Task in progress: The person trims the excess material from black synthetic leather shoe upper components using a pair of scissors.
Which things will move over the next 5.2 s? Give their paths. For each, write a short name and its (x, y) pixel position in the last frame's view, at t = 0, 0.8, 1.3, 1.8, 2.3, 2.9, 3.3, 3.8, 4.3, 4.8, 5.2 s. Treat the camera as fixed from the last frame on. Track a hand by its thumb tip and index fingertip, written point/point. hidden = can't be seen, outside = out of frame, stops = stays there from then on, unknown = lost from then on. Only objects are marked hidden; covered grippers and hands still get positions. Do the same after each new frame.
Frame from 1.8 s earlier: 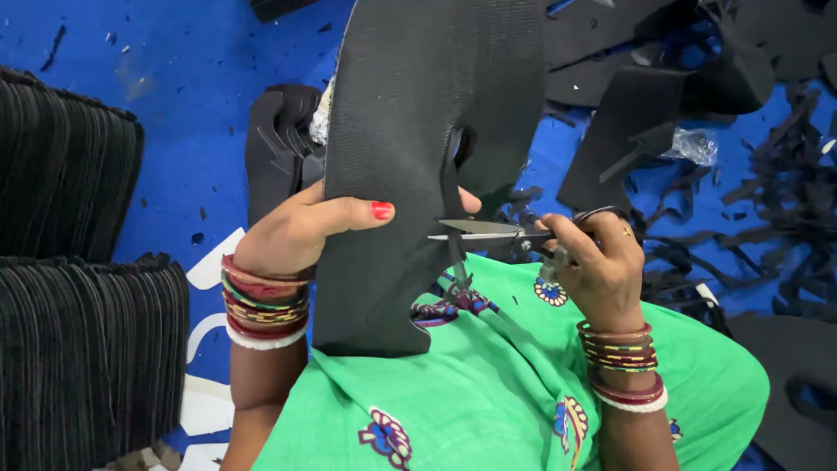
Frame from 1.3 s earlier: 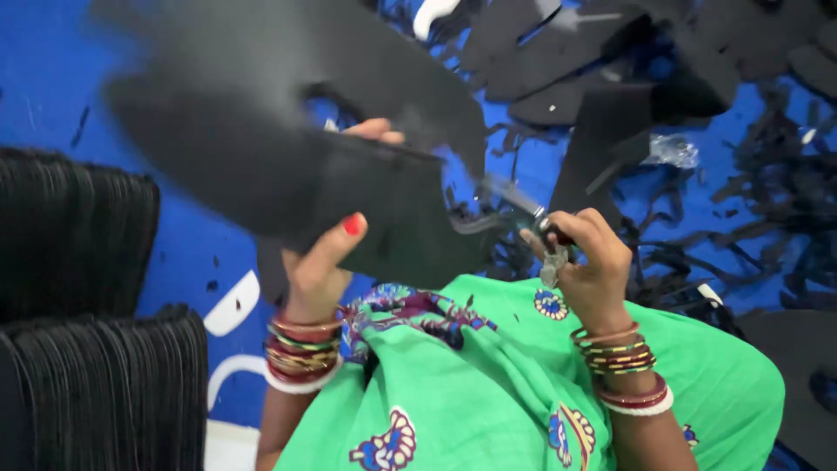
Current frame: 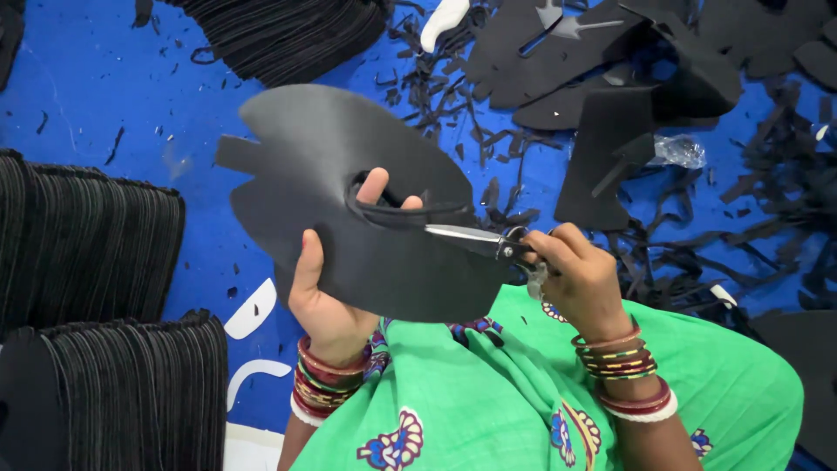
black-handled scissors: (504, 246) (524, 250) (511, 248) (518, 249) (517, 247) (611, 213) (496, 232) (554, 207) (531, 198) (504, 253) (501, 254)
black leather shoe upper: (340, 209) (374, 195) (380, 193) (378, 191) (371, 183) (462, 208) (459, 281) (497, 219) (479, 252) (411, 226) (414, 229)
left hand: (302, 232)/(371, 178) (382, 272)/(409, 249) (388, 259)/(417, 233) (360, 233)/(413, 197) (383, 238)/(404, 182) (486, 275)/(485, 205) (402, 217)/(473, 247) (481, 299)/(496, 261) (452, 260)/(467, 242) (376, 261)/(387, 231) (386, 263)/(401, 228)
right hand: (537, 257)/(532, 236) (552, 255)/(547, 229) (538, 254)/(535, 234) (546, 251)/(547, 228) (549, 253)/(547, 230) (538, 251)/(574, 219) (488, 287)/(501, 251) (530, 254)/(546, 222) (524, 247)/(548, 215) (527, 272)/(533, 237) (539, 267)/(531, 240)

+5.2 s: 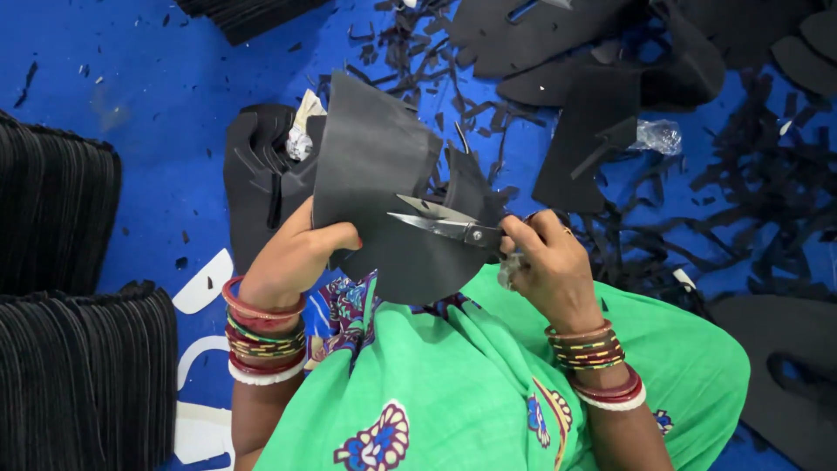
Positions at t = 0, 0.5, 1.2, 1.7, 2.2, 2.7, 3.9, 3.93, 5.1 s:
black-handled scissors: (475, 234) (573, 195) (531, 189) (469, 220) (466, 222) (522, 199) (526, 196) (520, 200) (477, 212)
black leather shoe upper: (386, 203) (414, 166) (410, 184) (373, 167) (378, 173) (380, 179) (414, 192) (413, 192) (418, 182)
left hand: (354, 239)/(372, 201) (423, 251)/(427, 227) (419, 214)/(430, 189) (372, 201)/(392, 174) (385, 205)/(404, 176) (381, 203)/(402, 177) (406, 212)/(414, 174) (403, 211)/(413, 172) (389, 179)/(448, 185)
right hand: (512, 248)/(507, 221) (514, 224)/(547, 201) (489, 234)/(507, 202) (496, 239)/(495, 210) (494, 238)/(493, 214) (502, 227)/(522, 200) (514, 226)/(538, 192) (511, 230)/(535, 195) (469, 254)/(483, 216)

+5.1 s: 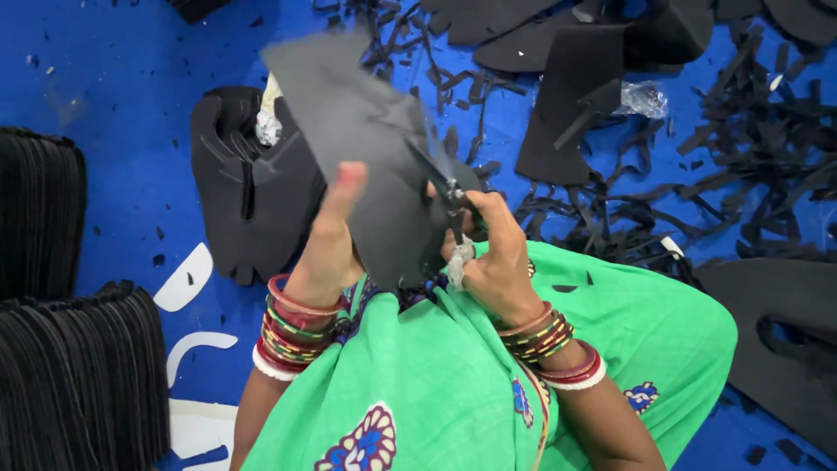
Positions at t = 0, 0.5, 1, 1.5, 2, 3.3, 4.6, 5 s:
black leather shoe upper: (386, 170) (331, 159) (287, 171) (292, 182) (294, 183) (283, 200) (319, 231) (302, 216)
left hand: (353, 171)/(418, 171) (351, 192)/(369, 163) (375, 206)/(386, 165) (341, 197)/(371, 149) (372, 226)/(370, 198) (367, 251)/(360, 232) (395, 257)/(410, 223) (344, 228)/(396, 185)
right hand: (448, 241)/(458, 200) (472, 232)/(481, 192) (476, 219)/(478, 195) (482, 229)/(491, 195) (483, 220)/(485, 197) (494, 213)/(493, 193) (485, 221)/(485, 196) (480, 224)/(490, 197)

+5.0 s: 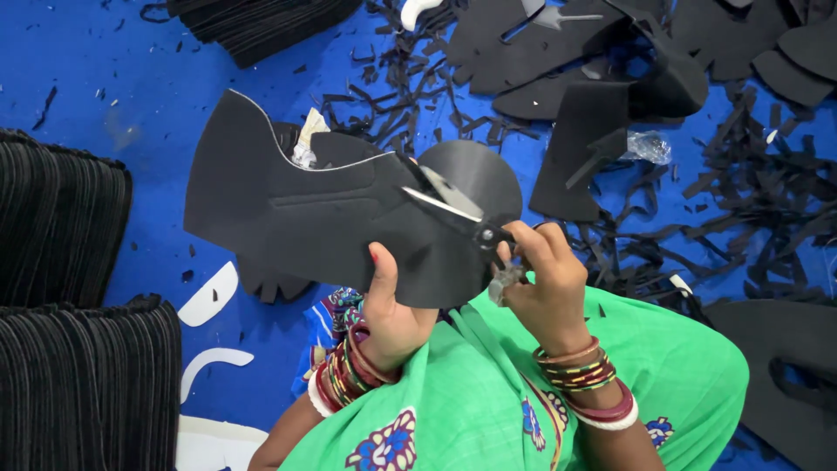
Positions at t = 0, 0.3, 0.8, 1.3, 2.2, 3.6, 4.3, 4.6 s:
black-handled scissors: (485, 233) (540, 189) (597, 171) (661, 166) (699, 184) (642, 122) (521, 224) (512, 228)
black leather shoe upper: (366, 220) (386, 211) (179, 138) (287, 196) (326, 189) stops
black leather shoe upper: (602, 111) (602, 111) (602, 111) (602, 111) (540, 53) (490, 176) (394, 159) (395, 159)
left hand: (375, 246)/(423, 210) (354, 224)/(442, 180) (221, 170)/(212, 139) (335, 268)/(286, 210) (538, 126)/(546, 92) (427, 178)/(487, 186) (335, 139)/(421, 145) (331, 141)/(419, 149)
right hand: (499, 251)/(510, 226) (493, 234)/(509, 217) (536, 221)/(553, 197) (594, 208)/(622, 185) (611, 209)/(656, 186) (571, 141)/(619, 123) (526, 244)/(544, 216) (522, 251)/(535, 219)

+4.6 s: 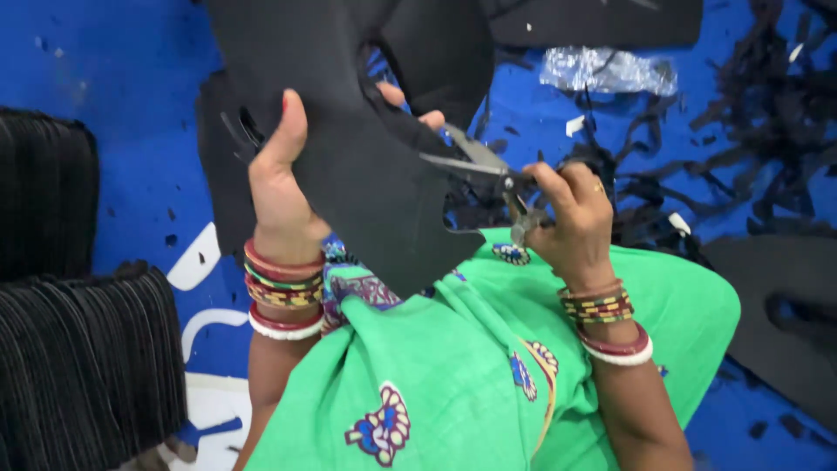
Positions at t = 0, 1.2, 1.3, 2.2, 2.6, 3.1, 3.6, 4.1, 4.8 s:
black-handled scissors: (507, 181) (498, 202) (497, 203) (556, 180) (506, 172) (501, 180) (510, 188) (508, 179) (501, 180)
black leather shoe upper: (356, 111) (355, 123) (350, 127) (351, 81) (336, 99) (328, 104) (412, 118) (409, 128) (440, 175)
left hand: (284, 93)/(391, 96) (274, 90)/(380, 96) (272, 94)/(375, 102) (328, 99)/(402, 80) (340, 159)/(397, 81) (311, 157)/(382, 90) (380, 155)/(441, 118) (377, 143)/(433, 124) (415, 203)/(440, 191)
right hand: (519, 205)/(532, 169) (540, 225)/(517, 189) (537, 228)/(516, 193) (526, 198)/(552, 171) (510, 201)/(525, 167) (519, 205)/(517, 172) (535, 193)/(539, 167) (522, 202)/(533, 180) (463, 217)/(496, 170)

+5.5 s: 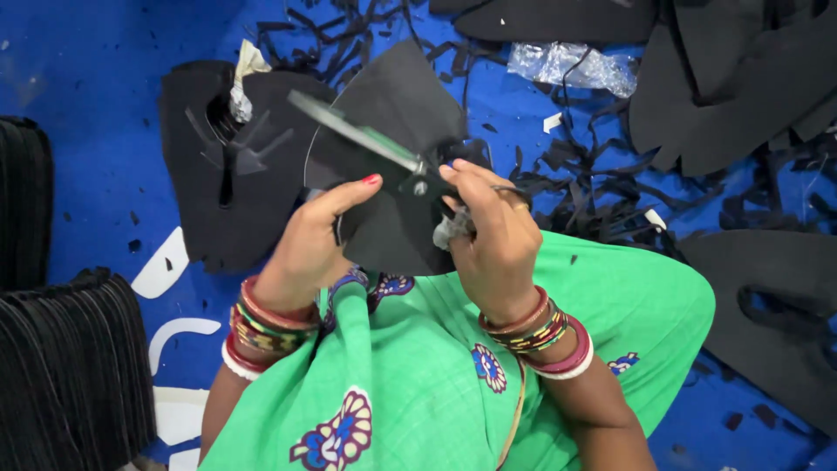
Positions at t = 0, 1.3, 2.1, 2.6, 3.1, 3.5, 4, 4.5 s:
black-handled scissors: (421, 181) (485, 190) (459, 209) (491, 204) (541, 129) (494, 133) (474, 162) (452, 200)
black leather shoe upper: (392, 170) (362, 162) (361, 161) (346, 160) (354, 172) (373, 154) (374, 204) (348, 145)
left hand: (370, 206)/(397, 206) (321, 180)/(340, 151) (329, 213)/(330, 174) (317, 225)/(318, 190) (305, 236)/(314, 210) (339, 259)/(384, 173) (348, 216)/(376, 184) (353, 236)/(352, 217)
right hand: (460, 205)/(455, 170) (483, 223)/(494, 192) (468, 244)/(472, 214) (473, 246)/(483, 220) (504, 197)/(508, 173) (451, 194)/(475, 149) (451, 198)/(480, 162) (473, 213)/(477, 190)

